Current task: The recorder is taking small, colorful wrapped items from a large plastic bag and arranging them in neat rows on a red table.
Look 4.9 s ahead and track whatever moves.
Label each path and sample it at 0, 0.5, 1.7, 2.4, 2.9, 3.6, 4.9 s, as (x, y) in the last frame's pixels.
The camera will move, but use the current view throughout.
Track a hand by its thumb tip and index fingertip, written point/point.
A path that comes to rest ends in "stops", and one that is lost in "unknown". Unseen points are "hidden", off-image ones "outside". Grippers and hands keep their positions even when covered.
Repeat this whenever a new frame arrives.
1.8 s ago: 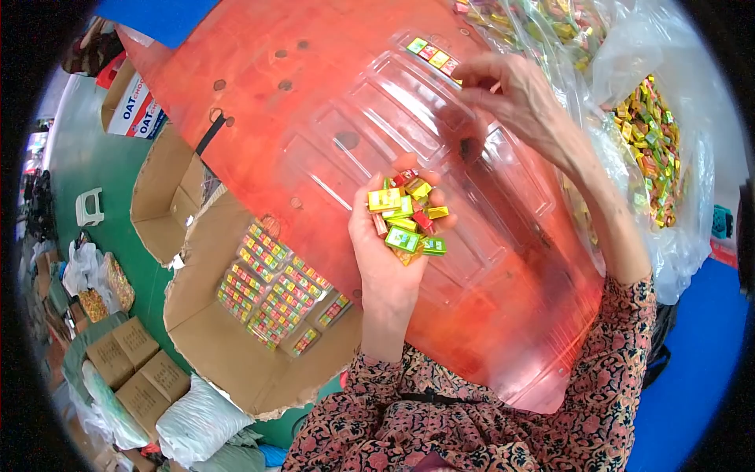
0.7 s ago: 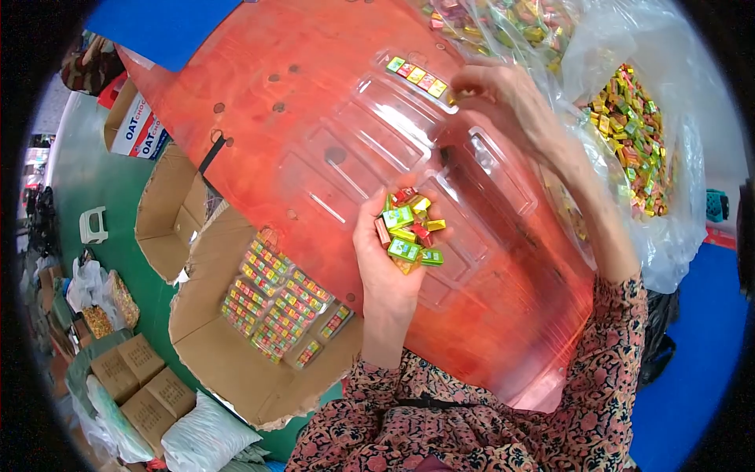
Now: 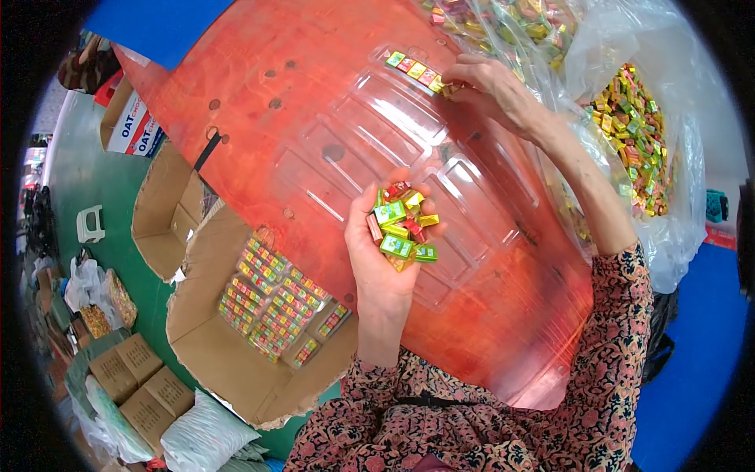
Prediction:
handful of wrapped candies: (401, 224) hidden hidden (405, 225) (402, 224) (395, 225) (386, 224)
yellow wrapped candy: (447, 90) (470, 78) hidden (487, 81) hidden hidden (429, 44)
red wrapped candy: (374, 227) hidden hidden (473, 77) (451, 95) (460, 99) (460, 99)
right hand: (453, 92)/(445, 74) (490, 48)/(438, 58) (393, 248)/(388, 228) (462, 82)/(473, 78) (455, 98)/(468, 91) (431, 54)/(425, 45) (414, 26)/(406, 38)

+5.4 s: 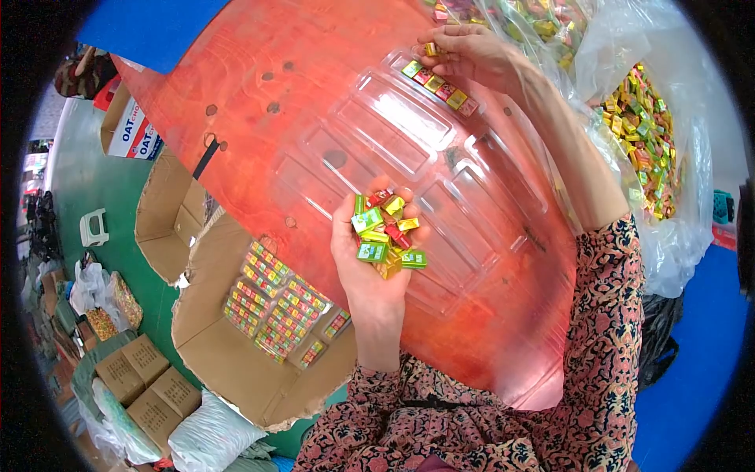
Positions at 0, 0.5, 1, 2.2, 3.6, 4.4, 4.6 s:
handful of wrapped candies: (386, 231) (383, 232) (383, 232) (379, 252) (357, 237) (362, 237) (370, 234)
yellow wrapped candy: (431, 48) (401, 56) (396, 66) (397, 58) stops
red wrapped candy: hidden hidden hidden hidden (412, 101) (395, 112) (395, 112)
green wrapped candy: (413, 258) (410, 258) (411, 258) (409, 282) (430, 291) stops
left hand: (346, 197)/(382, 181) (343, 198)/(378, 182) (342, 197)/(377, 181) (339, 217)/(377, 197) (318, 218)/(345, 198) (325, 214)/(354, 193) (333, 213)/(362, 192)
right hand: (428, 38)/(420, 43) (402, 46)/(409, 42) (397, 58)/(406, 55) (418, 80)/(410, 66) (422, 94)/(416, 88) (397, 190)/(394, 183) (403, 203)/(405, 196)

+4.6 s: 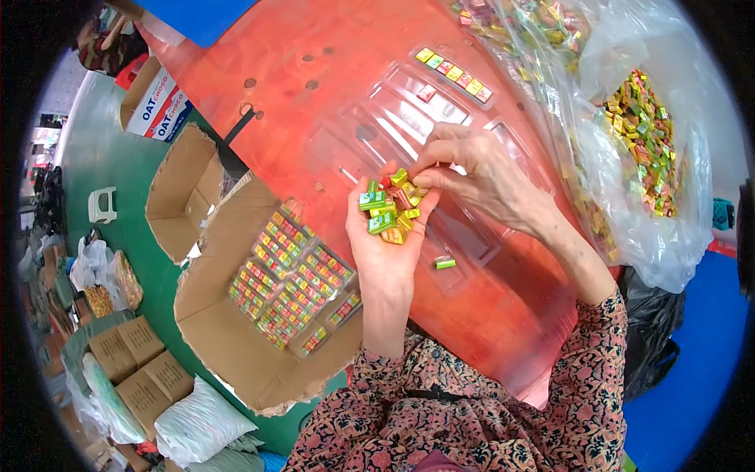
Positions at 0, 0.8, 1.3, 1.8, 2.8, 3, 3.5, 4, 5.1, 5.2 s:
handful of wrapped candies: (390, 205) (400, 208) (401, 204) (395, 205) (397, 202) (399, 208) (405, 205) (399, 203) (369, 203) (369, 201)
yellow wrapped candy: hidden (415, 161) (426, 125) (433, 97) stops
green wrapped candy: hidden (384, 198) (386, 195) (377, 195) (380, 193) (388, 194) (454, 106) (445, 105) stops
green wrapped candy: (445, 263) (445, 263) (445, 263) (445, 263) (445, 263) (445, 263) (445, 263) (445, 263) (443, 256) (447, 224)
left hand: (358, 183)/(387, 165) (368, 178)/(402, 162) (372, 177)/(406, 160) (365, 177)/(398, 161) (367, 174)/(402, 154) (369, 174)/(400, 159) (376, 174)/(409, 162) (370, 174)/(402, 159) (339, 175)/(368, 158) (340, 175)/(368, 158)
right hand: (425, 173)/(427, 168) (426, 162)/(429, 156) (450, 95)/(438, 81) (446, 105)/(444, 95) (451, 127)/(449, 116) (425, 188)/(422, 165) (458, 122)/(453, 105) (463, 109)/(449, 100) (464, 257)/(464, 250) (469, 225)/(467, 218)

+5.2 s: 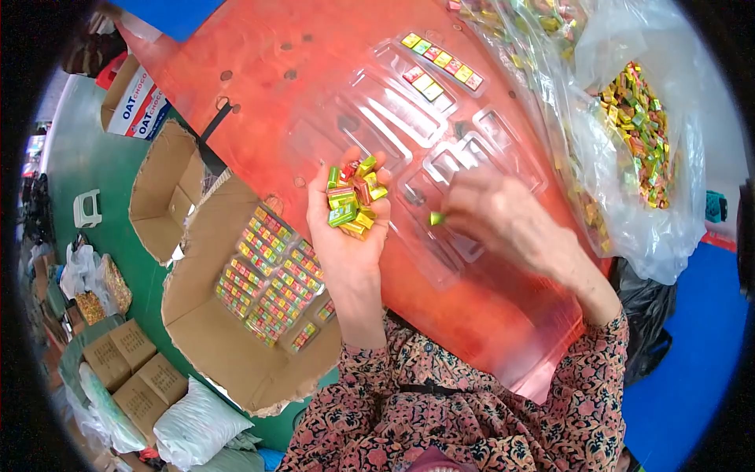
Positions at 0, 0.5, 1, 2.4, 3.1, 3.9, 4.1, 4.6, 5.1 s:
green wrapped candy: (436, 218) (412, 60) (408, 57) (422, 137) hidden hidden hidden hidden hidden
yellow wrapped candy: hidden hidden hidden hidden (405, 41) (410, 63) (417, 49) (404, 70) (401, 75)
left hand: (323, 169)/(352, 150) (319, 170)/(350, 151) (325, 166)/(359, 143) (335, 161)/(368, 144) stops
right hand: (460, 219)/(458, 211) (429, 61)/(428, 55) (421, 52)/(413, 53) (371, 108)/(374, 128) (414, 47)/(415, 42) (408, 69)/(411, 54) (414, 62)/(414, 42) (408, 74)/(409, 63) (410, 70)/(410, 64)

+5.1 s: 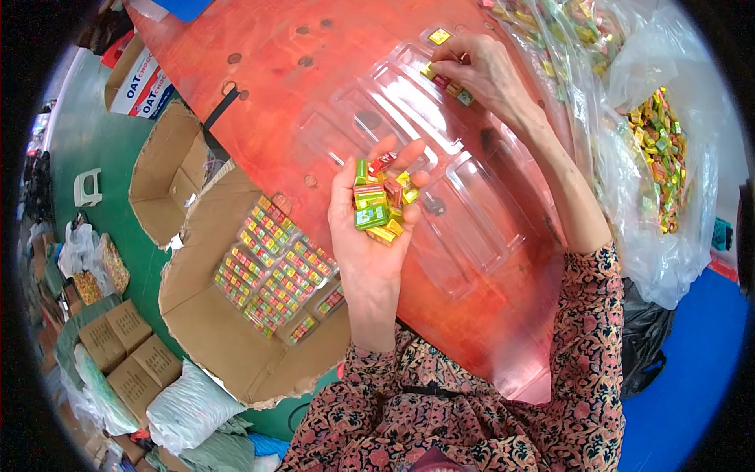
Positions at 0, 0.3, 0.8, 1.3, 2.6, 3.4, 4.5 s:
red wrapped candy: (381, 162) (380, 167) (418, 50) (417, 60) (420, 54) (420, 66) (424, 67)
right hand: (437, 66)/(436, 59) (403, 153)/(398, 144) (429, 48)/(430, 47) (427, 56)/(427, 50) (429, 60)/(418, 43) (423, 65)/(431, 56) (415, 47)/(418, 33)

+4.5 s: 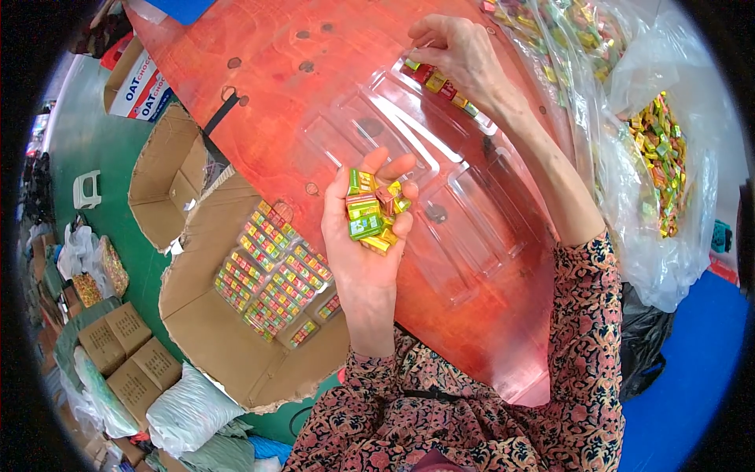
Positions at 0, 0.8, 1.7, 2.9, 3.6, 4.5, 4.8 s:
handful of wrapped candies: hidden (376, 209) (376, 210) (397, 222) (428, 254) (435, 235) (429, 232)
right hand: (415, 52)/(418, 37) (413, 60)/(415, 50) (437, 81)/(436, 73) (480, 150)/(474, 138) (448, 265)/(441, 249) (498, 91)/(495, 83) (493, 92)/(490, 84)

